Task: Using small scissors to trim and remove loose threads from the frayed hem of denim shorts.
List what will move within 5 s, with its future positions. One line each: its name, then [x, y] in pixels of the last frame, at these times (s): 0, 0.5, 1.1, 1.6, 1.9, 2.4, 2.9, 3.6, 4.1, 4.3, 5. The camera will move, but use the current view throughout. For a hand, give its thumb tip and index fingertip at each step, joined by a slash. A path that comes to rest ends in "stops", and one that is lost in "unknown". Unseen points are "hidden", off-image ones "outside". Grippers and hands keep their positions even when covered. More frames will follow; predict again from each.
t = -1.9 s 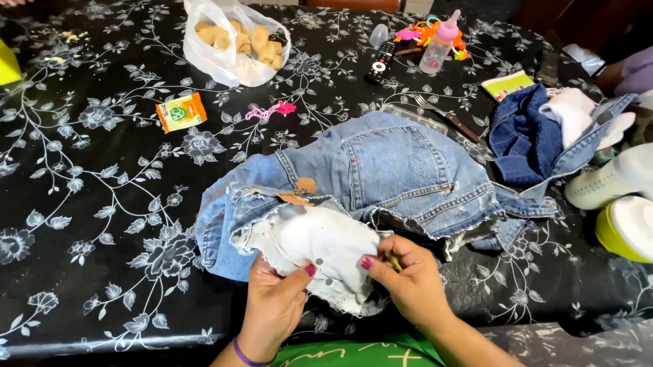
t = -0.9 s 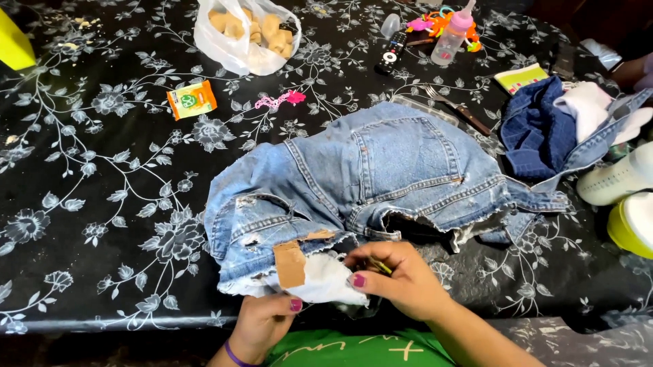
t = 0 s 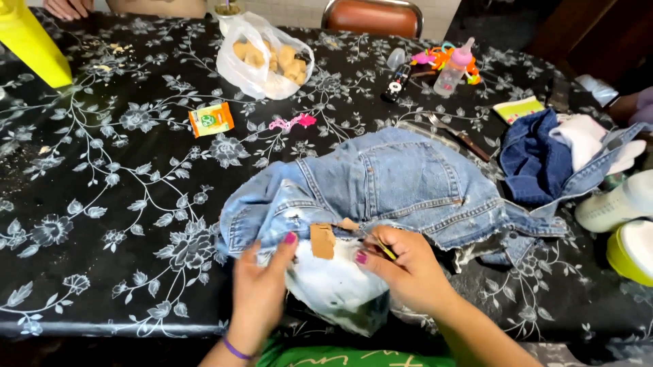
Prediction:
light blue denim shorts: [375, 212] [375, 213] [387, 206] [393, 207] [392, 199] [393, 187] [387, 183] stops
small yellow-handled scissors: [385, 249] [371, 268] [418, 223] [412, 261] [427, 207] [392, 185] [383, 205] [382, 205] [380, 202] [376, 199] [378, 206]
left hand: [292, 237]/[289, 230] [290, 226]/[333, 220] [262, 239]/[242, 202] [370, 270]/[368, 263] [377, 212]/[367, 206] [367, 200]/[369, 194] [365, 198]/[370, 194] [363, 198]/[367, 191] [363, 195]/[370, 182] [363, 194]/[368, 182] [360, 196]/[366, 177]
right hand: [358, 254]/[385, 262] [352, 271]/[377, 277] [397, 228]/[395, 222] [397, 264]/[385, 265] [409, 206]/[419, 200] [385, 187]/[376, 198] [378, 207]/[375, 236] [378, 209]/[378, 237] [375, 203]/[379, 232] [382, 193]/[374, 229] [382, 196]/[375, 231]

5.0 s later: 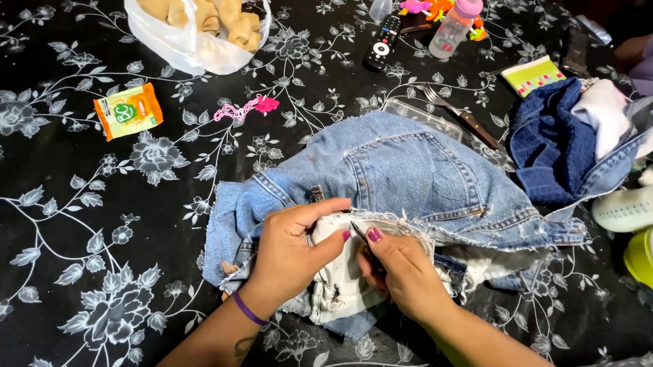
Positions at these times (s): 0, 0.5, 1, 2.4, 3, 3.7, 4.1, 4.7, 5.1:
small yellow-handled scissors: [367, 245] [367, 248] [365, 251] [368, 256] stops

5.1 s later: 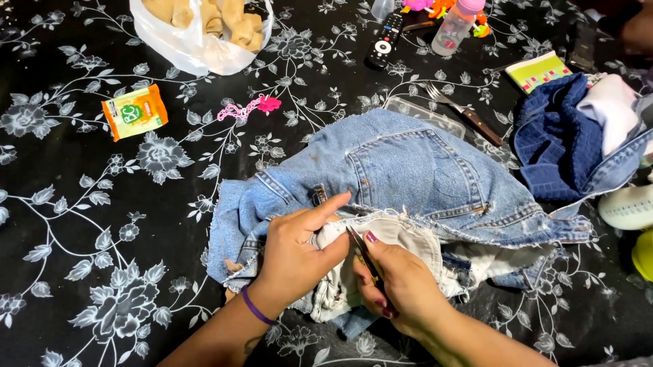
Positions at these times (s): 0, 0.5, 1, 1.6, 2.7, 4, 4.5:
light blue denim shorts: [382, 213] [383, 213] [383, 213] [382, 212] [389, 212] [392, 216] [396, 214]
small yellow-handled scissors: [365, 255] [375, 252] [370, 251] [370, 251] [385, 255] [401, 235] [405, 235]
left hand: [342, 233]/[347, 196] [343, 231]/[344, 191] [342, 225]/[341, 189] [339, 225]/[340, 188] [343, 225]/[349, 220] [368, 243]/[357, 251] [354, 237]/[358, 233]
right hand: [367, 235]/[366, 280] [381, 233]/[372, 277] [373, 230]/[368, 274] [373, 229]/[369, 273] [360, 257]/[393, 282] [381, 237]/[381, 224] [377, 233]/[382, 229]

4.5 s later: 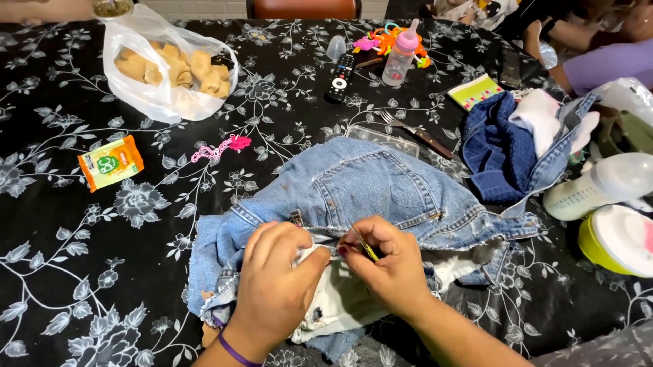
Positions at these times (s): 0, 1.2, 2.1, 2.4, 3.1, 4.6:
left hand: [319, 255]/[323, 251] [326, 268]/[319, 275] [322, 268]/[319, 282] [322, 268]/[323, 282] [334, 272]/[333, 269] [324, 269]/[323, 284]
right hand: [342, 249]/[345, 246] [352, 269]/[391, 292] [349, 273]/[386, 296] [352, 276]/[381, 303] [353, 262]/[375, 295] [344, 262]/[380, 284]

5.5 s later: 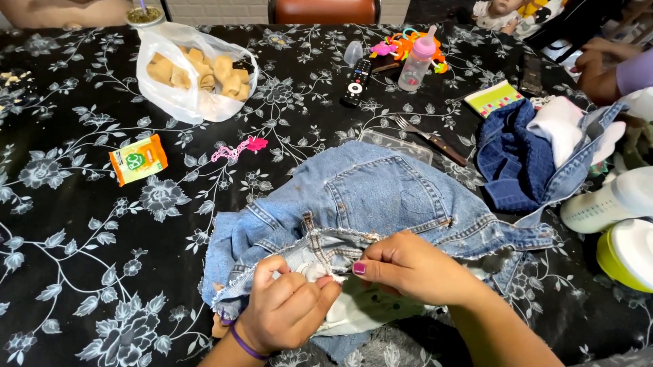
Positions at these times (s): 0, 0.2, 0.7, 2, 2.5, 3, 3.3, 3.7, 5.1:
left hand: [330, 274]/[333, 284] [329, 275]/[333, 283] [330, 275]/[334, 282] [332, 276]/[334, 285] [332, 275]/[333, 286] [332, 273]/[336, 283] [336, 275]/[333, 283] [345, 279]/[339, 283] [314, 257]/[317, 260]
right hand: [353, 268]/[385, 288] [351, 267]/[384, 289] [349, 269]/[380, 284] [348, 268]/[385, 282] [349, 266]/[363, 292] [348, 265]/[376, 288] [368, 248]/[367, 272] [347, 258]/[345, 266] [348, 263]/[364, 278]

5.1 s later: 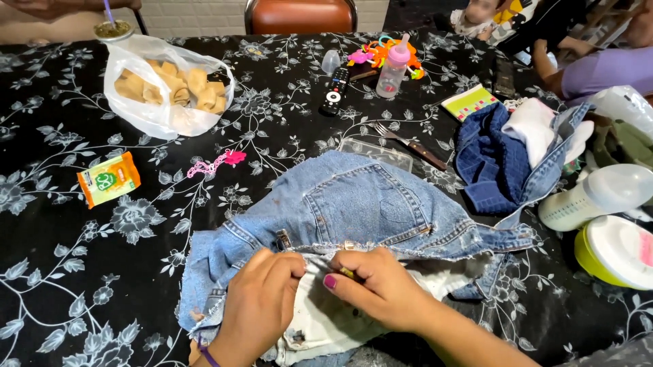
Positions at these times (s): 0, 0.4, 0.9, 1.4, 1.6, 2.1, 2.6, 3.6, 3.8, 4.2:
small yellow-handled scissors: [345, 271] [327, 278] [326, 285] [322, 287] [319, 288] [321, 285] stops
left hand: [293, 273]/[297, 276] [298, 272]/[297, 271] [293, 273]/[270, 269] [290, 271]/[263, 267] [288, 270]/[260, 266] [286, 268]/[258, 266] [287, 271]/[258, 267] [290, 276]/[257, 276] stops
right hand: [327, 279]/[344, 293] [324, 289]/[344, 297] [320, 293]/[345, 306] [317, 298]/[338, 312] [315, 299]/[334, 313] [317, 296]/[332, 314] [322, 295]/[343, 313] [319, 294]/[344, 310] [319, 295]/[343, 313] [321, 294]/[347, 308]

